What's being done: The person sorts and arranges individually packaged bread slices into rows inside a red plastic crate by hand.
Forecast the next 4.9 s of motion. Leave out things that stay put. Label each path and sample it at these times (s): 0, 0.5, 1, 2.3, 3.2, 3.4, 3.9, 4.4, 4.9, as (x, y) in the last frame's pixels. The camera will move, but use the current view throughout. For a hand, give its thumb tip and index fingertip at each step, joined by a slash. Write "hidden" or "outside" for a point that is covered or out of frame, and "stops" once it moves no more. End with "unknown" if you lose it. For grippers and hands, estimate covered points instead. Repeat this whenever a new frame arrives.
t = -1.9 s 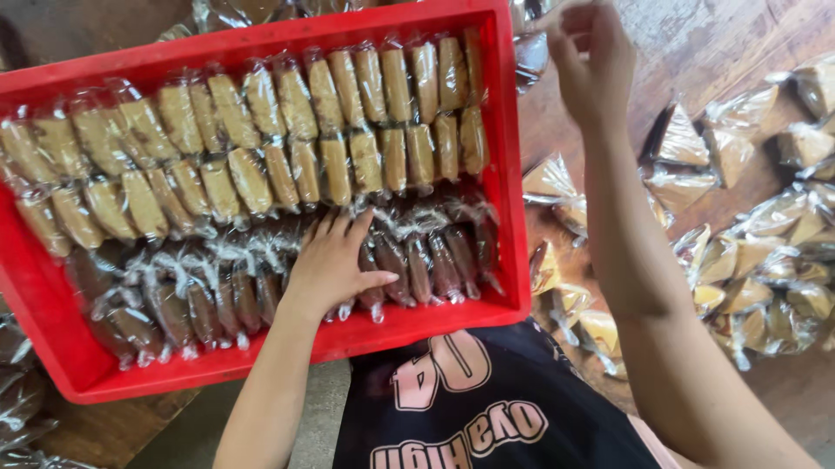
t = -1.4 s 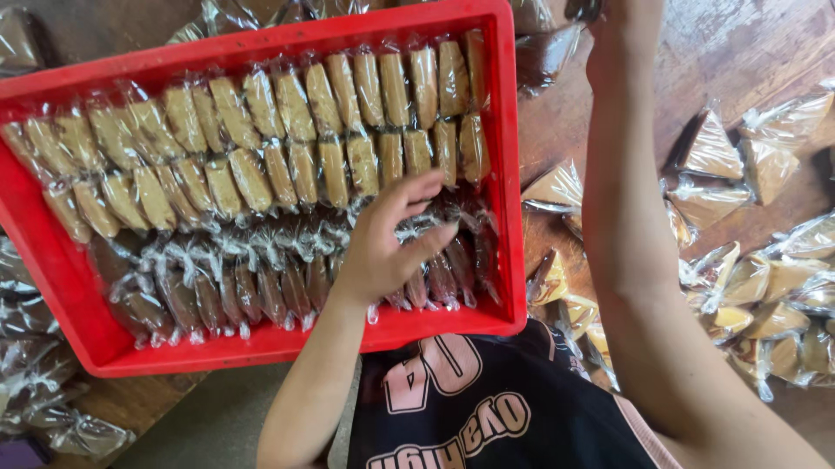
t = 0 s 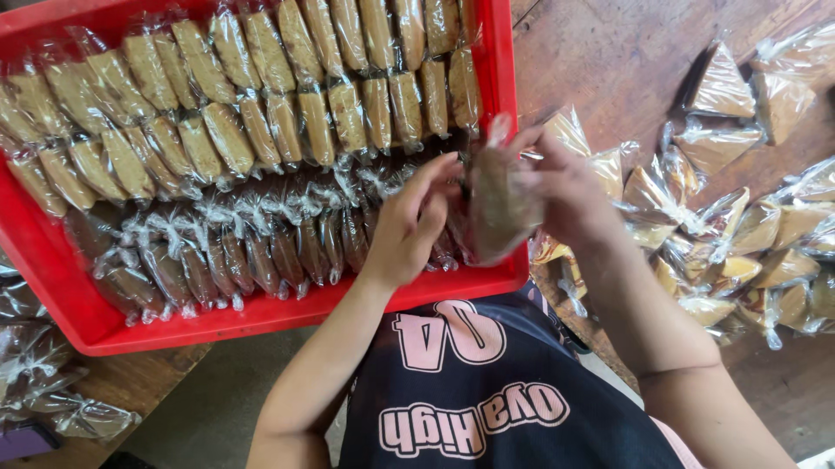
wrapped dark brown bread slice: (498, 202) (435, 170) (457, 162) (471, 153) stops
wrapped dark brown bread slice: hidden hidden (624, 18) (437, 153) stops
wrapped dark brown bread slice: hidden hidden hidden hidden hidden (347, 134) (393, 172) (397, 174) (391, 162)
left hand: (444, 201)/(449, 160) (436, 181)/(424, 152) (457, 182)/(433, 151) (443, 168)/(414, 164) (401, 168)/(372, 107) (379, 169)/(340, 116) (405, 197)/(383, 179) (403, 179)/(376, 156) (417, 177)/(385, 156)

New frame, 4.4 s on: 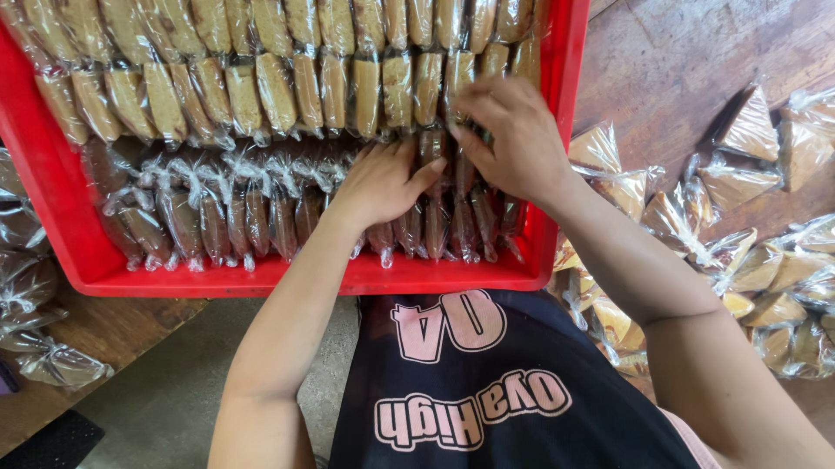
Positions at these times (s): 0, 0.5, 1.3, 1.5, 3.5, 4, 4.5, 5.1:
wrapped dark brown bread slice: (433, 156) (429, 146) (422, 127) stops
wrapped dark brown bread slice: hidden hidden outside outside outside outside (309, 138) (365, 139)
wrapped dark brown bread slice: hidden hidden hidden hidden outside outside outside (411, 164)
left hand: (442, 160)/(413, 136) (454, 161)/(421, 139) outside outside outside outside (322, 160)/(309, 129) (368, 136)/(351, 129)
right hand: (450, 143)/(446, 125) (427, 131)/(446, 64) outside outside unknown

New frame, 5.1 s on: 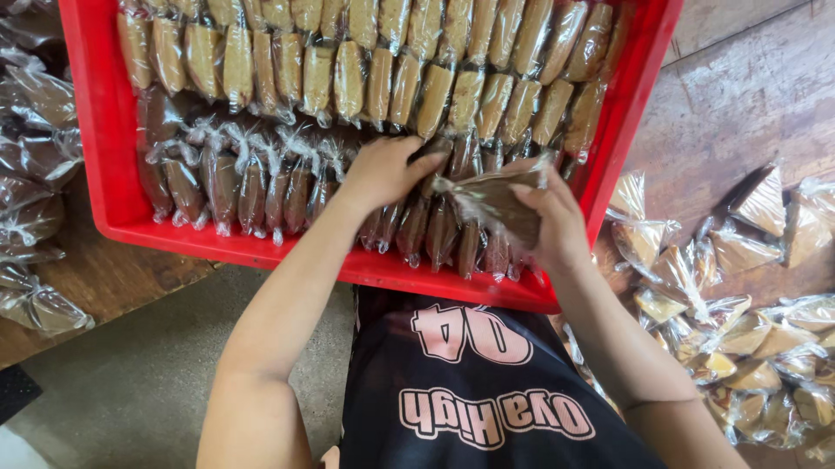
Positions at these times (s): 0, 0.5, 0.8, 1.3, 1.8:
wrapped dark brown bread slice: (502, 202) (415, 148) (416, 147) (418, 145) (423, 151)
left hand: (440, 157)/(420, 145) (416, 161)/(407, 131) (420, 158)/(405, 131) (414, 165)/(401, 144) outside
right hand: (528, 190)/(514, 170) (456, 146)/(462, 119) (402, 122)/(420, 62) (425, 112)/(441, 60) outside

